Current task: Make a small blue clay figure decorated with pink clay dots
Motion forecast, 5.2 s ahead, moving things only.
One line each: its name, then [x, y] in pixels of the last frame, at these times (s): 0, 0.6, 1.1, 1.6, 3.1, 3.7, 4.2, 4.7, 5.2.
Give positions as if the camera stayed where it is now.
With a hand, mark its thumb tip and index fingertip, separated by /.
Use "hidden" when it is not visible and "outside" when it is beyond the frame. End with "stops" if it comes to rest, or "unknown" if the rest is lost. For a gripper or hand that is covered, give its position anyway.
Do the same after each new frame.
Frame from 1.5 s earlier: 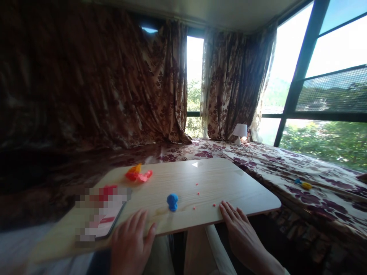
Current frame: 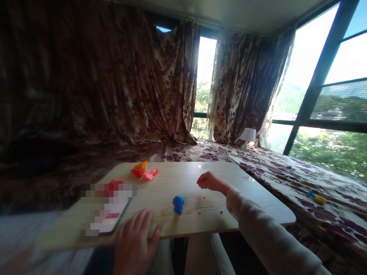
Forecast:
pink clay dot: hidden [202, 187] hidden hidden hidden hidden [218, 198] [212, 195] [214, 197]
left hand: [158, 227]/[154, 212] [158, 228]/[154, 212] [159, 227]/[154, 212] [157, 228]/[153, 212] [158, 228]/[153, 212] [158, 228]/[154, 212] [156, 226]/[152, 212] [144, 211]/[148, 208] [144, 213]/[147, 212]
right hand: [201, 184]/[197, 186] [203, 183]/[200, 185] [213, 188]/[209, 189] [231, 207]/[227, 212] [253, 246]/[231, 217] [254, 239]/[232, 218] [221, 192]/[214, 193] [215, 189]/[209, 191] [228, 199]/[223, 196]

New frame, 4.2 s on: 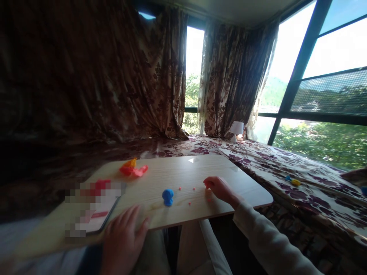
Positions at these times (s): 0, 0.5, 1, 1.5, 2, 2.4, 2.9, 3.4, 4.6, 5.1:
left hand: [146, 220]/[141, 207] [133, 207]/[138, 204] [133, 209]/[137, 208] [142, 203]/[144, 204] [143, 213]/[147, 216] [150, 222]/[152, 211] [155, 225]/[153, 210] [161, 225]/[158, 208] [165, 238]/[164, 215] [162, 232]/[162, 212]
right hand: [209, 183]/[203, 185] [203, 180]/[198, 183] [215, 188]/[211, 186] stops

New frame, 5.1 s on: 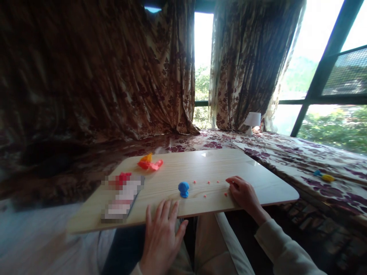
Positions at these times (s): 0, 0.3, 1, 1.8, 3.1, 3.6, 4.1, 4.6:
blue clay figure: [183, 189] [183, 189] [183, 189] [183, 189] [184, 189] [176, 189] [174, 191] [174, 192]
left hand: [181, 221]/[179, 203] [178, 228]/[175, 206] [176, 222]/[173, 202] [182, 204]/[186, 204] [186, 191]/[179, 175] [175, 188]/[178, 182] stops
right hand: [232, 184]/[226, 182] [232, 184]/[226, 182] [232, 184]/[225, 182] [205, 200]/[199, 196] [206, 201]/[205, 198] [189, 184]/[189, 181] [183, 177]/[183, 174] [183, 179]/[182, 174]

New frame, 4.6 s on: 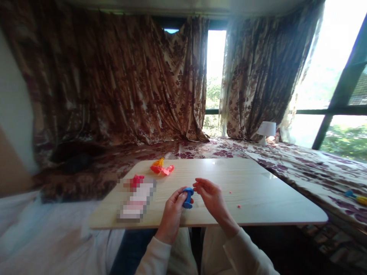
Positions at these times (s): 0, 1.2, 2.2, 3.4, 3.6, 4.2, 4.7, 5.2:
left hand: [188, 192]/[189, 187] [195, 199]/[187, 187] [195, 197]/[190, 188] [193, 195]/[188, 189] [190, 194]/[190, 189] [193, 200]/[191, 190] [192, 198]/[192, 191] [192, 197]/[192, 191]
right hand: [197, 185]/[196, 181] [189, 196]/[190, 184] [200, 187]/[198, 183] [204, 190]/[198, 185] [202, 190]/[199, 188] [198, 192]/[196, 190] [199, 191]/[195, 192] [202, 197]/[190, 189]

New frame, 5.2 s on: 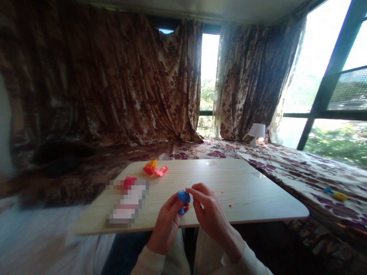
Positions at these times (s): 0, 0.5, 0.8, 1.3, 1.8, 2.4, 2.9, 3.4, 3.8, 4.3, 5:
pink clay dot: hidden hidden hidden [209, 206] [209, 206] [209, 206] [209, 206] [210, 205] [195, 195] [185, 195] [183, 196]
left hand: [184, 198]/[184, 192] [183, 199]/[183, 193] [179, 197]/[181, 193] [179, 195]/[180, 192] [183, 199]/[183, 197] [189, 201]/[183, 200] [183, 199]/[171, 179] [183, 202]/[173, 181] [184, 203]/[177, 185] [183, 202]/[182, 189] [183, 201]/[182, 190]
right hand: [194, 198]/[182, 191] [196, 201]/[180, 189] [200, 193]/[189, 182] [217, 185]/[212, 182] [190, 195]/[185, 187] [189, 195]/[184, 190] [223, 190]/[218, 190] [214, 205]/[210, 207] [198, 196]/[195, 200] [187, 194]/[184, 197] [191, 203]/[180, 197]

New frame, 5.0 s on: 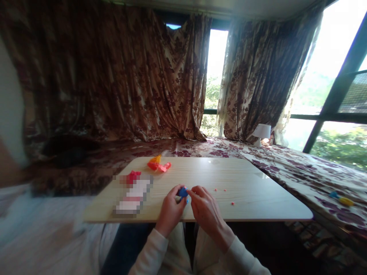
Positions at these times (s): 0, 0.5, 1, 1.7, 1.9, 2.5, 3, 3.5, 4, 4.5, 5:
left hand: [186, 196]/[186, 186] [187, 197]/[186, 185] [184, 198]/[181, 183] [186, 197]/[181, 182] [186, 198]/[183, 183] [181, 200]/[180, 183] [184, 198]/[180, 183] [183, 199]/[181, 183] [182, 199]/[181, 184] [183, 198]/[181, 184] [184, 196]/[180, 181]
right hand: [194, 198]/[183, 192] [199, 197]/[187, 187] [201, 193]/[194, 190] [201, 195]/[194, 192] [201, 195]/[193, 193] [201, 196]/[193, 194] [200, 195]/[193, 194] [196, 198]/[189, 195] [191, 198]/[184, 201] [194, 196]/[186, 195] [194, 195]/[187, 194]

